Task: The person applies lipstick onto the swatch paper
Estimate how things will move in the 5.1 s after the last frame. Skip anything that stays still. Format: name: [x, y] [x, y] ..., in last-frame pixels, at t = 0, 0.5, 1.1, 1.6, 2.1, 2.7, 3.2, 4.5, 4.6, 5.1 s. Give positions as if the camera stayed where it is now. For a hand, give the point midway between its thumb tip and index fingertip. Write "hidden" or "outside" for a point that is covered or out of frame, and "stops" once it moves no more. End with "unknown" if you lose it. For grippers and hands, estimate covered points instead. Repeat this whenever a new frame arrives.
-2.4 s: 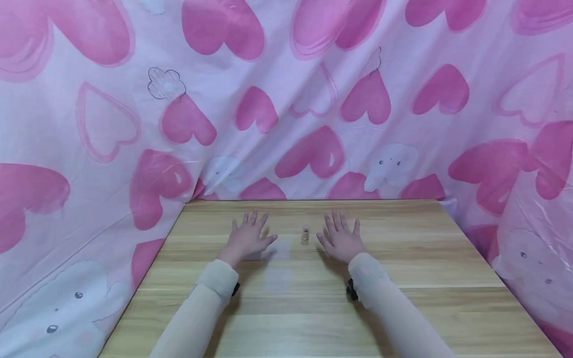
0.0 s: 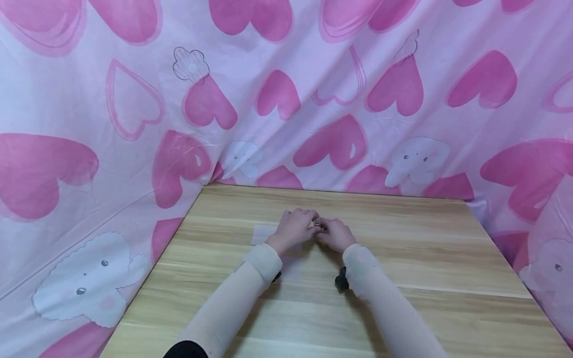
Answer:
clear lipstick cap: [316, 222] [316, 222] [316, 214] [314, 206] [315, 220] [312, 220] [312, 220] hidden hidden hidden
left hand: [321, 225] [319, 227] [322, 218] [322, 208] [317, 218] [314, 221] [313, 222] [324, 218] [324, 218] [321, 213]

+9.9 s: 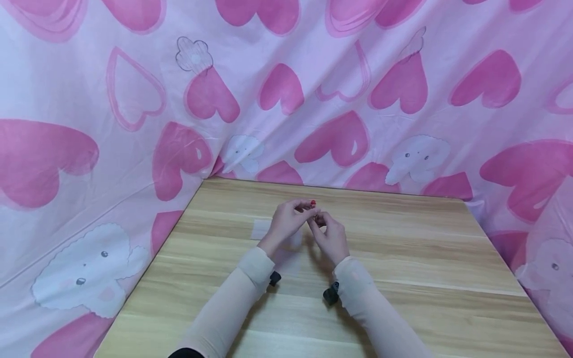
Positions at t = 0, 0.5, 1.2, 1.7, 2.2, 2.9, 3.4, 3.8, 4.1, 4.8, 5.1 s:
red lipstick in a gold tube: [314, 211] [300, 216] [285, 223] [280, 221] [274, 221] [272, 224] [271, 226] [271, 228] [271, 229] [273, 233] [274, 235]
left hand: [316, 207] [264, 217] [258, 227] stops
right hand: [311, 219] [300, 224] [286, 229] [282, 225] [276, 225] [273, 227] [271, 229] [270, 231] [270, 234] [273, 237] [274, 239]

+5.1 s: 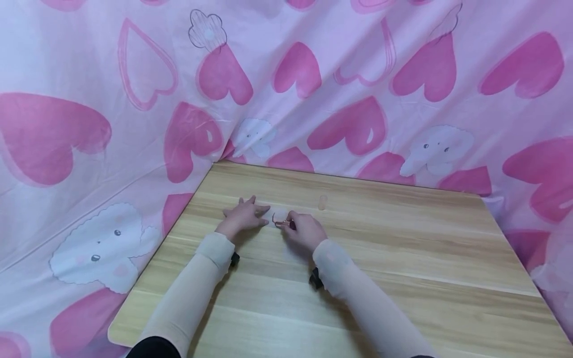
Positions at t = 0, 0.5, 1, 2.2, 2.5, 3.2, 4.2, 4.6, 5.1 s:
red lipstick in a gold tube: [285, 224] [288, 225] [297, 225] [312, 218] stops
right hand: [285, 228] [288, 228] [297, 228] [312, 222] stops

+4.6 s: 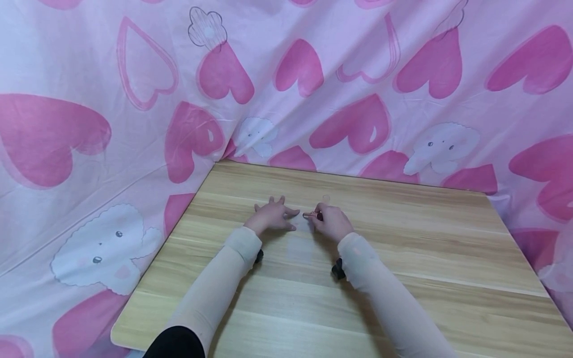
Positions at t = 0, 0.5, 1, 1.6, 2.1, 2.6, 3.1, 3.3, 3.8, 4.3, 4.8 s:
red lipstick in a gold tube: [313, 215] [313, 215] [313, 217] [314, 220] [314, 223] [314, 225] [314, 224] [314, 224] [315, 224] [317, 225] [316, 229]
right hand: [314, 218] [313, 219] [313, 220] [315, 223] [314, 226] [314, 228] [314, 228] [315, 228] [316, 228] [318, 231] [317, 234]

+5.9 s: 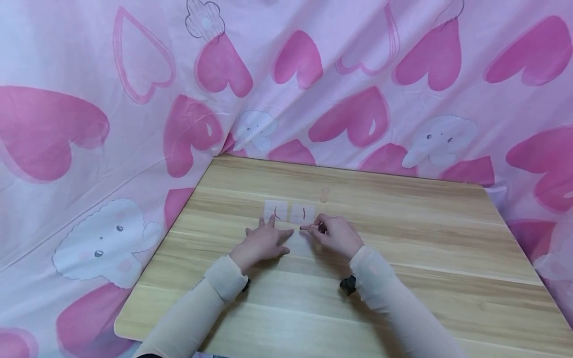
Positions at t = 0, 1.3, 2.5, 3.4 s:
right hand: [313, 232] [312, 238] [311, 241] [310, 244]

